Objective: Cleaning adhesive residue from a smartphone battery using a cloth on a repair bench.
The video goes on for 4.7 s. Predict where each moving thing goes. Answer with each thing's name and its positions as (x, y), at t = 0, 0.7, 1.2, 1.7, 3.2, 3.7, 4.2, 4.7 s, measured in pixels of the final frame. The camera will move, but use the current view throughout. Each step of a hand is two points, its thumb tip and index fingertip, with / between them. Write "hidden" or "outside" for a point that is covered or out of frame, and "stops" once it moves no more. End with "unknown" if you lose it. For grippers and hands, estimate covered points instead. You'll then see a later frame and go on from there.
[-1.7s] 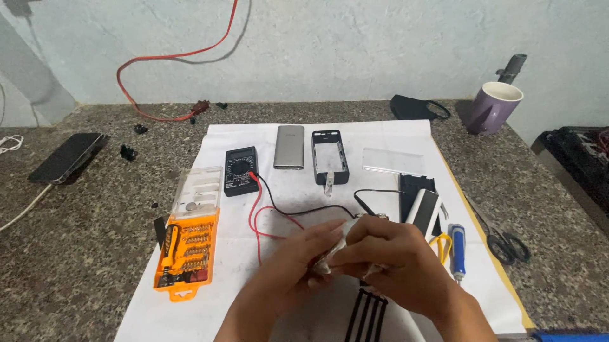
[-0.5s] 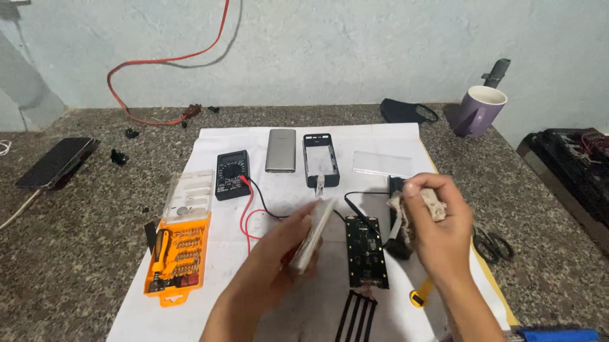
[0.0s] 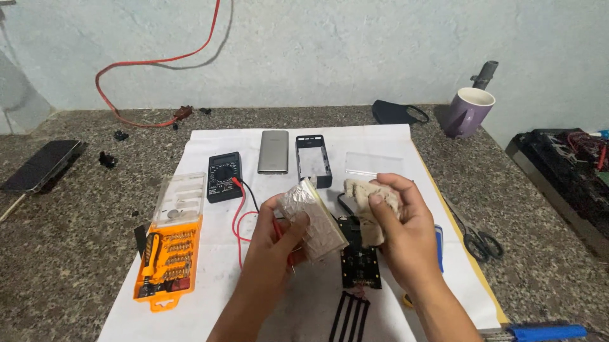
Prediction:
silver pouch battery with yellow edges: (312, 220) (325, 224) (275, 195) (288, 207) (314, 228) (315, 225) (319, 220) (315, 219)
beige cleaning cloth: (371, 206) (355, 223) (350, 226) (364, 216) (382, 221) (379, 218) (374, 212) (372, 211)
red multimeter probe with lead: (280, 235) (294, 241) (248, 224) hidden hidden (297, 257) hidden hidden
left hand: (302, 215)/(298, 201) (325, 232)/(315, 206) (267, 200)/(250, 183) (289, 211)/(277, 198) (320, 232)/(313, 216) (319, 229)/(314, 214) (323, 225)/(317, 210) (304, 219)/(304, 206)
right hand: (374, 198)/(378, 179) (347, 208)/(343, 203) (345, 225)/(345, 218) (368, 198)/(363, 205) (357, 209)/(352, 214) (355, 209)/(353, 216) (359, 203)/(355, 211) (379, 195)/(372, 202)

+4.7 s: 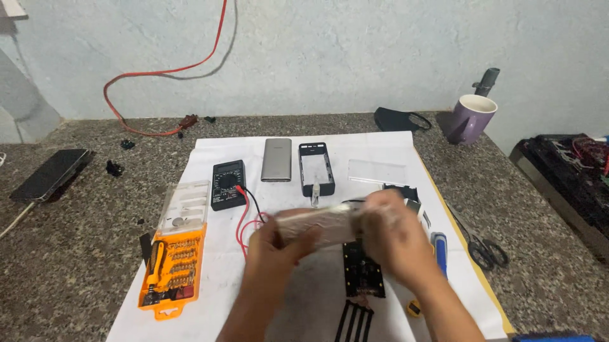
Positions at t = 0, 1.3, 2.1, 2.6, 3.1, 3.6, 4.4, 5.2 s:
silver pouch battery with yellow edges: (317, 227) (321, 229) (317, 222) (310, 223) (307, 222) (312, 225) (297, 212) (310, 211)
beige cleaning cloth: (374, 219) (354, 236) (350, 241) (407, 214) (308, 216) (314, 213) (303, 222) (302, 219)
left hand: (306, 227)/(307, 214) (332, 236)/(326, 219) (325, 231)/(324, 213) (313, 225)/(316, 212) (304, 225)/(305, 203) (307, 223)/(316, 211) (297, 227)/(305, 199) (305, 221)/(308, 203)
right hand: (380, 203)/(374, 210) (348, 221)/(345, 214) (345, 218)/(339, 220) (422, 192)/(426, 191) (337, 236)/(315, 218) (328, 239)/(319, 212) (308, 255)/(298, 218) (308, 243)/(309, 208)

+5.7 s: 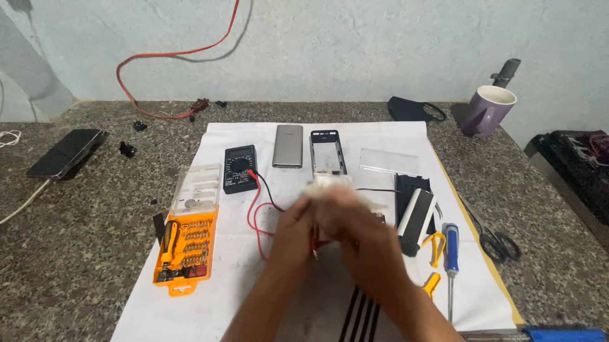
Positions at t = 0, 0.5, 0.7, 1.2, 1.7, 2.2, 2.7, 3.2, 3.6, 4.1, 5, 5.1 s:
silver pouch battery with yellow edges: (332, 201) (331, 212) (326, 197) (327, 198) (329, 216) (320, 206) (305, 209) (322, 219) (354, 202) (330, 209) (317, 204) (318, 205)
beige cleaning cloth: (333, 198) (335, 193) (326, 200) (318, 224) (346, 206) (321, 222) (323, 210) (340, 268) (371, 250) (341, 258) (354, 217) (355, 215)
red multimeter probe with lead: (313, 241) (317, 243) (309, 235) (306, 235) (304, 236) (302, 236) (290, 231) (309, 245) (290, 225) hidden hidden hidden
left hand: (321, 200)/(331, 197) (322, 197)/(333, 190) (319, 196)/(327, 193) (321, 199)/(331, 194) (332, 201)/(342, 194) (307, 202)/(323, 202) (283, 188)/(315, 182) (298, 198)/(313, 193) (296, 229)/(304, 198) (322, 210)/(335, 202) (323, 213)/(319, 192) (325, 215)/(320, 193)
right hand: (342, 224)/(325, 203) (339, 228)/(321, 202) (345, 218)/(325, 196) (345, 229)/(323, 213) (354, 213)/(354, 196) (332, 232)/(324, 217) (340, 233)/(335, 223) (329, 225)/(325, 227) (361, 201)/(351, 196) (344, 223)/(336, 214) (349, 226)/(350, 206) (343, 227)/(349, 200)

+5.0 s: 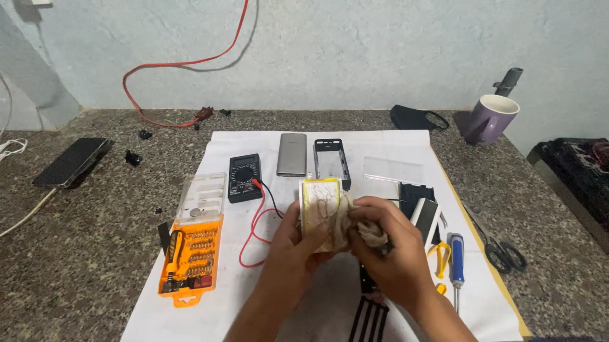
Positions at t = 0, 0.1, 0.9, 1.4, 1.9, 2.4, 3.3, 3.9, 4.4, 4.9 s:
silver pouch battery with yellow edges: (322, 215) (322, 215) (329, 227) (336, 228) (308, 212) (309, 214) (331, 222) (343, 230) (327, 223) (337, 231)
beige cleaning cloth: (359, 228) (359, 226) (378, 216) (366, 227) (351, 239) (359, 234) (348, 226) (362, 213) (348, 217) (360, 221)
left hand: (328, 224)/(323, 202) (329, 226)/(324, 203) (335, 233)/(330, 207) (345, 234)/(340, 211) (310, 210)/(306, 199) (308, 209)/(309, 205) (322, 214)/(326, 195) (331, 217)/(342, 198) (322, 217)/(329, 193) (334, 229)/(349, 212)
right hand: (354, 237)/(354, 217) (348, 238)/(353, 211) (378, 210)/(373, 203) (365, 216)/(357, 210) (345, 241)/(346, 235) (358, 224)/(354, 222) (341, 235)/(338, 222) (359, 216)/(355, 205) (341, 232)/(336, 223) (351, 219)/(349, 209)

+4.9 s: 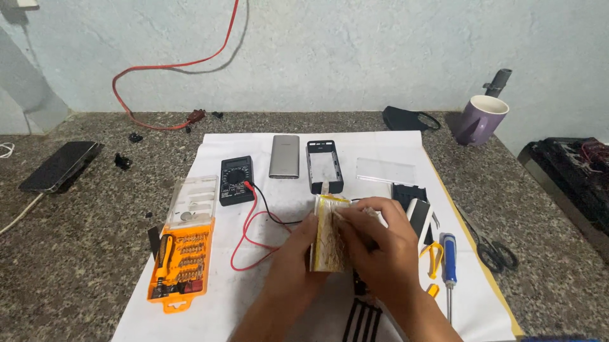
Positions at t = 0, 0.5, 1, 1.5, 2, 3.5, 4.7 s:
silver pouch battery with yellow edges: (329, 234) (305, 219) (324, 230) (305, 215) (324, 225) (287, 223) (277, 224)
beige cleaning cloth: (352, 223) (325, 242) (336, 228) (319, 245) (338, 230) (318, 228) (350, 255)
left hand: (326, 232)/(341, 214) (282, 208)/(308, 193) (319, 240)/(322, 196) (285, 206)/(313, 190) (305, 210)/(324, 195) (315, 221)/(319, 211) (287, 208)/(302, 195)
right hand: (342, 221)/(340, 211) (322, 248)/(312, 234) (333, 235)/(334, 225) (322, 249)/(317, 242) (334, 230)/(335, 223) (329, 240)/(335, 225) (405, 198)/(359, 207)

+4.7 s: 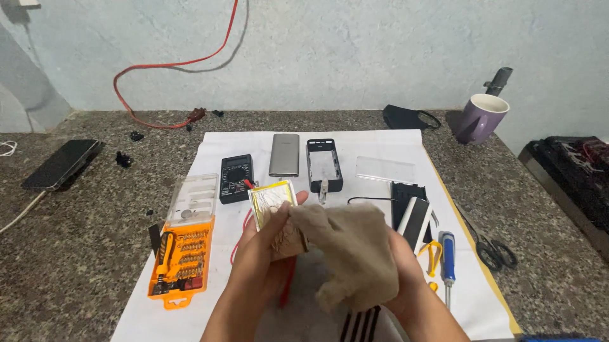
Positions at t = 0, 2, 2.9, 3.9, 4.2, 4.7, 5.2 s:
silver pouch battery with yellow edges: (278, 220) (294, 207) (322, 234) (320, 252) (320, 255) (319, 269) (319, 269)
beige cleaning cloth: (350, 252) (329, 241) (377, 238) (376, 232) (382, 239) (371, 243) (369, 244)
left hand: (287, 204)/(303, 192) (274, 198)/(313, 181) (315, 214)/(325, 222) (322, 224)/(313, 247) (321, 226)/(310, 248) (336, 249)/(327, 254) (335, 252)/(332, 249)
right hand: (405, 195)/(359, 204) (350, 216)/(300, 217) (350, 229)/(356, 227) (352, 226)/(353, 214) (390, 201)/(391, 240) (351, 242)/(348, 234) (356, 237)/(350, 230)

